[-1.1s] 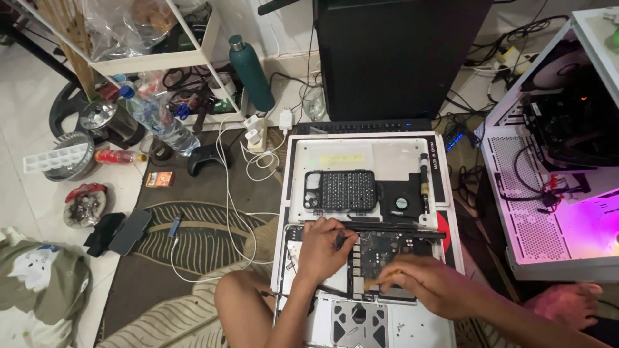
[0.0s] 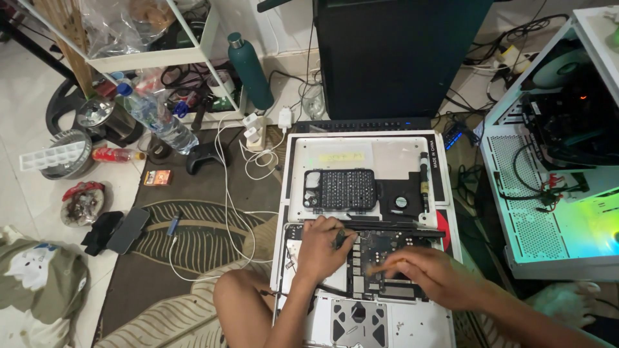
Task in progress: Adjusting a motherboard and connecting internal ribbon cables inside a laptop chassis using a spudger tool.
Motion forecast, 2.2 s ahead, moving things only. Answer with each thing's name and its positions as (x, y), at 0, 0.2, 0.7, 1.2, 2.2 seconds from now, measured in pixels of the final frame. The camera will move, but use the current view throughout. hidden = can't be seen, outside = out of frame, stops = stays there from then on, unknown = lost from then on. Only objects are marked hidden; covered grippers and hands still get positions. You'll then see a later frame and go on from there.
small orange brush-like spudger tool: (383, 268) (381, 255) (386, 263) stops

